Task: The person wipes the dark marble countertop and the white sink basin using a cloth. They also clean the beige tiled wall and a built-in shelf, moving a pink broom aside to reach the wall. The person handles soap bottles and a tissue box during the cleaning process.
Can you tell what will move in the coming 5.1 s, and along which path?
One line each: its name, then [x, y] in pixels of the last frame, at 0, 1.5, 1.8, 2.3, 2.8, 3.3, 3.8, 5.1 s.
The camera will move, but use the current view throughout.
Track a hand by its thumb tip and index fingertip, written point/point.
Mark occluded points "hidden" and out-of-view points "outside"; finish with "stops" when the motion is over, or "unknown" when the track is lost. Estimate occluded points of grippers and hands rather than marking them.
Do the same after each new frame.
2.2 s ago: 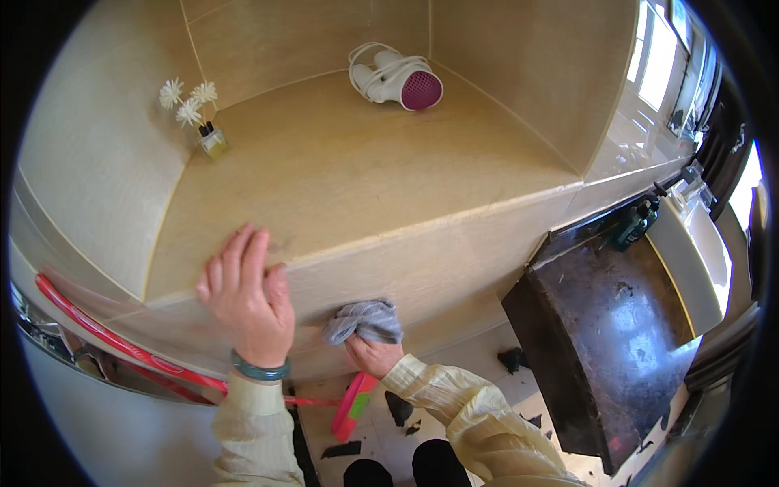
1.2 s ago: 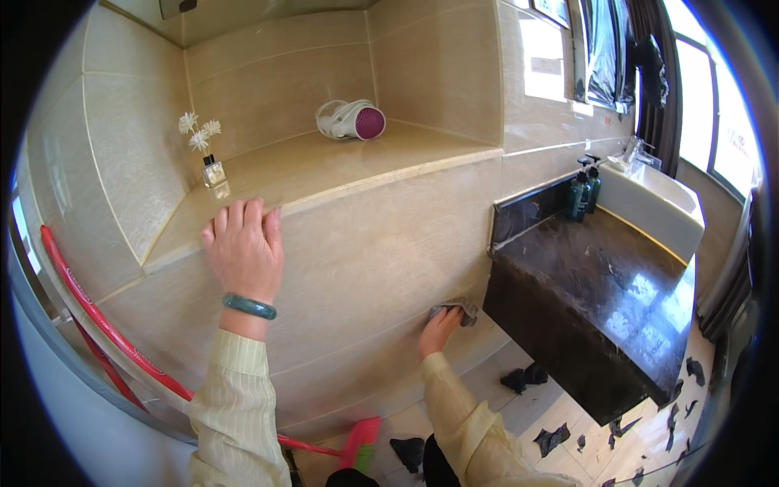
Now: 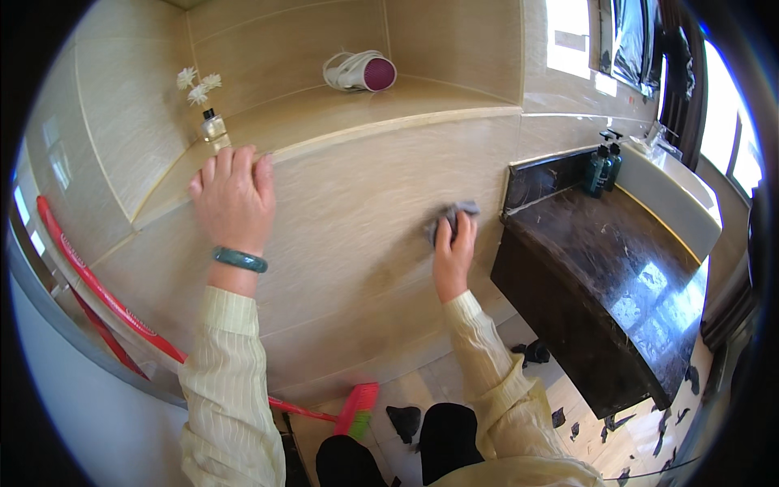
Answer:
grey cloth: [452, 220] [229, 213] [268, 199] [108, 221] [173, 281] [123, 329] [128, 270] [202, 338]
pink broom with red handle: [170, 351] [170, 351] [170, 351] [170, 351] [170, 351] [170, 350] [191, 313] [200, 329]
left hand: [262, 158]/[251, 151] [211, 214]/[201, 176] [274, 224]/[253, 184] [116, 222]/[91, 223] [182, 284]/[153, 272] [118, 328]/[101, 318] [129, 272]/[118, 267] [206, 350]/[196, 332]
right hand: [444, 222]/[455, 212] [261, 182]/[249, 143] [273, 182]/[252, 145] [264, 188]/[251, 146] [268, 187]/[257, 144] [269, 188]/[256, 144] [264, 189]/[253, 147] [267, 181]/[258, 138]

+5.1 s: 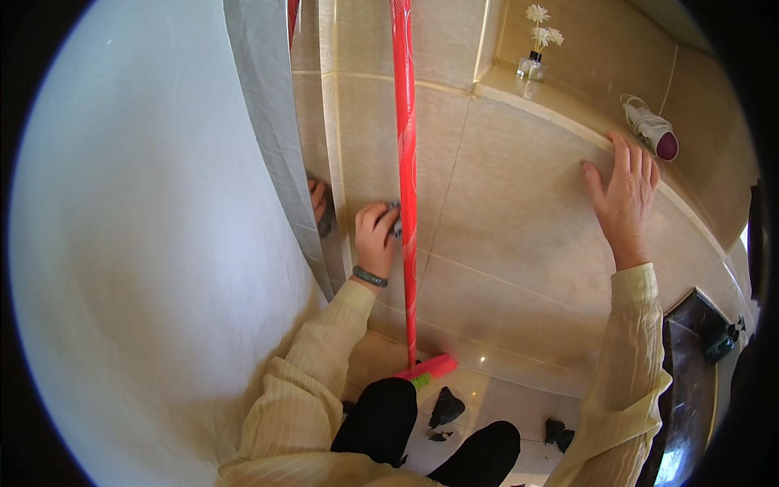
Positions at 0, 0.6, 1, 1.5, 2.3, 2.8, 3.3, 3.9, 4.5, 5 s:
grey cloth: [393, 219] [396, 178] [414, 215] [430, 223] [436, 209] [426, 222] [418, 278] [372, 268] [386, 311] [445, 324]
pink broom with red handle: [408, 213] [408, 213] [406, 217] [408, 215] [401, 217] [405, 234] [404, 254] [422, 267] [427, 281] [399, 278]
left hand: [385, 231]/[393, 210] [390, 187]/[385, 169] [394, 232]/[397, 204] [419, 225]/[412, 219] [409, 229]/[400, 218] [405, 277]/[411, 284] [398, 296]/[399, 297] [408, 300]/[405, 298] [417, 308]/[408, 301] [396, 303]/[379, 285]
right hand: [594, 165]/[615, 133] [593, 164]/[616, 134] [591, 163]/[614, 135] [588, 169]/[612, 136] [463, 184]/[457, 174] [424, 252]/[408, 229] [423, 302]/[409, 286] [376, 290]/[364, 273] [396, 329]/[386, 320] [450, 338]/[441, 326]

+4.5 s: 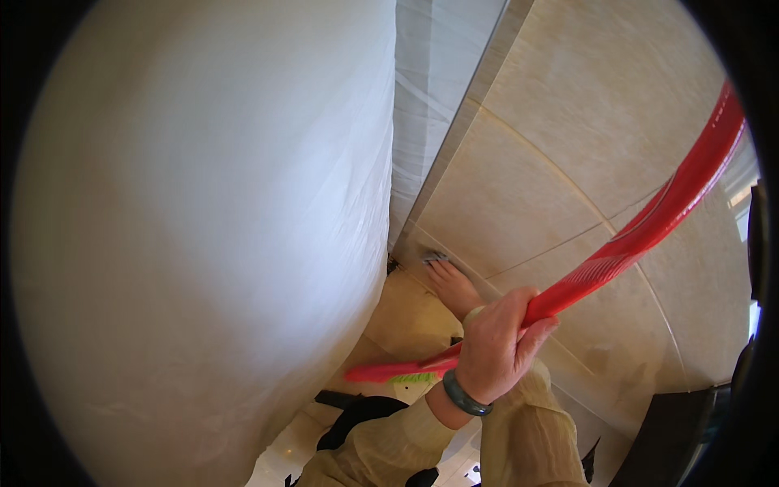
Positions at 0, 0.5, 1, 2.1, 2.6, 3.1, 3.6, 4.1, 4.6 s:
grey cloth: [435, 258] [519, 306] [517, 312] [530, 345] [596, 393] [537, 362] [534, 379] [462, 317] [572, 343]
pink broom with red handle: [584, 280] [536, 256] [538, 249] [523, 253] stops
left hand: [553, 319]/[537, 299] [519, 300]/[489, 253] [515, 343]/[474, 318] [558, 350]/[575, 324] [691, 282]/[720, 247] [692, 281]/[719, 243] [692, 279]/[717, 232] [689, 285]/[719, 245] [682, 283]/[708, 240]
right hand: [442, 285]/[432, 270] [520, 326]/[515, 308] [519, 325]/[517, 311] [539, 351]/[545, 344] [600, 402]/[601, 397] [549, 361]/[546, 358] [535, 371]/[537, 372] [469, 319]/[465, 313] [578, 348]/[576, 339]

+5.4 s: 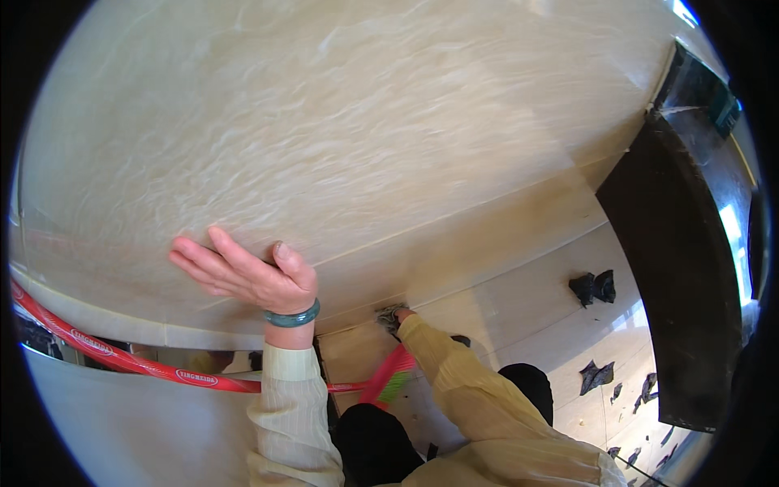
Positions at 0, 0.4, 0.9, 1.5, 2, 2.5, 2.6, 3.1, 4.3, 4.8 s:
grey cloth: [391, 318] [362, 318] [540, 171] [445, 196] [318, 248] [641, 137] [650, 135] [661, 188] [711, 250] [666, 161]
left hand: [274, 248]/[203, 226] [272, 257]/[206, 233] [279, 244]/[219, 220] [285, 242]/[221, 219] [281, 241]/[227, 217] [282, 241]/[231, 217] unknown
right hand: [388, 310]/[383, 310] [364, 312]/[355, 311] [551, 172]/[540, 159] [468, 209]/[450, 181] [347, 263]/[316, 240] [653, 167]/[642, 129] [657, 167]/[655, 126] [665, 210]/[661, 187] [716, 267]/[725, 221] [671, 177]/[675, 121]

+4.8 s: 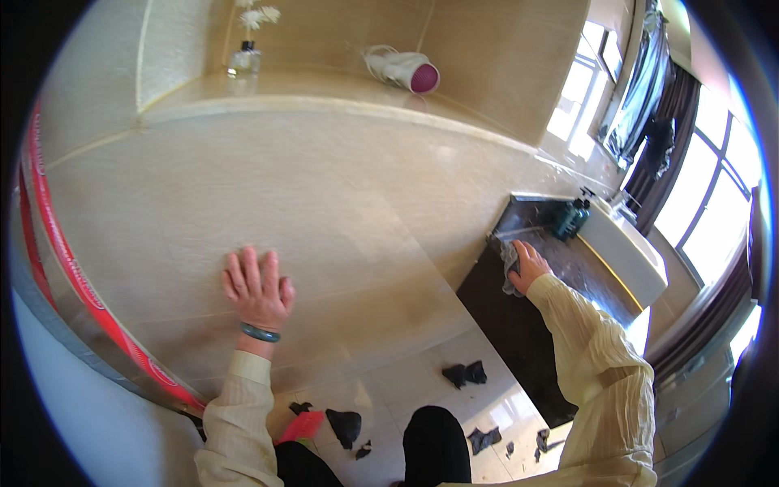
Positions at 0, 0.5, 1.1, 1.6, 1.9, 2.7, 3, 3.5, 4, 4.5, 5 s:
left hand: [283, 277]/[268, 250] [285, 281]/[273, 253] [372, 448]/[370, 432] [376, 446]/[374, 435] stops
right hand: [512, 273]/[517, 240] [508, 267]/[512, 235] [521, 267]/[520, 238] [523, 264]/[520, 235] stops

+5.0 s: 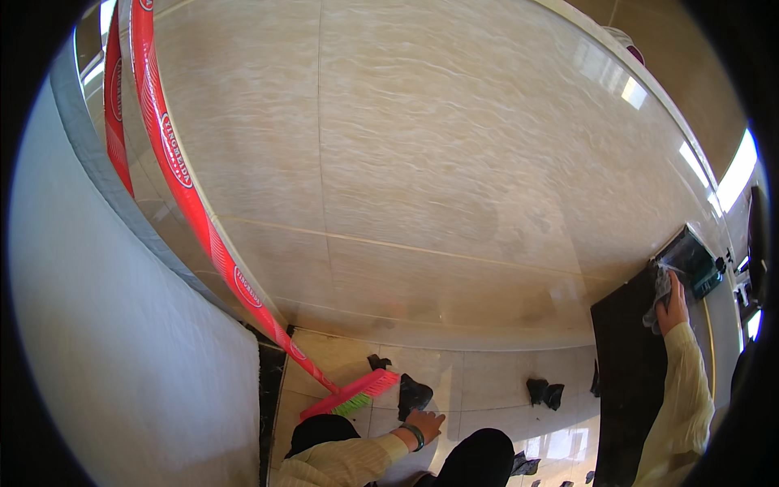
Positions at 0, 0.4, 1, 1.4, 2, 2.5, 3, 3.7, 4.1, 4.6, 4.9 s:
grey cloth: [658, 297] [658, 298] [659, 297] [663, 297] [664, 295] [666, 301] [653, 307] [655, 298] [685, 357] [688, 346] [684, 354]
left hand: [438, 433]/[442, 417] [437, 430]/[440, 415] [439, 428]/[442, 414] [441, 432]/[444, 416] [442, 437]/[448, 418] [442, 456]/[449, 436] [443, 470]/[446, 452] [637, 366]/[651, 341] [660, 336]/[657, 304] unknown
right hand: [666, 305]/[673, 271] [667, 306]/[673, 271] [667, 306]/[675, 272] [671, 306]/[677, 271] [673, 303]/[679, 269] [673, 307]/[679, 272] [655, 318]/[666, 281] [657, 317]/[664, 288] [689, 357]/[697, 347] [688, 354]/[697, 340] [679, 362]/[689, 349]

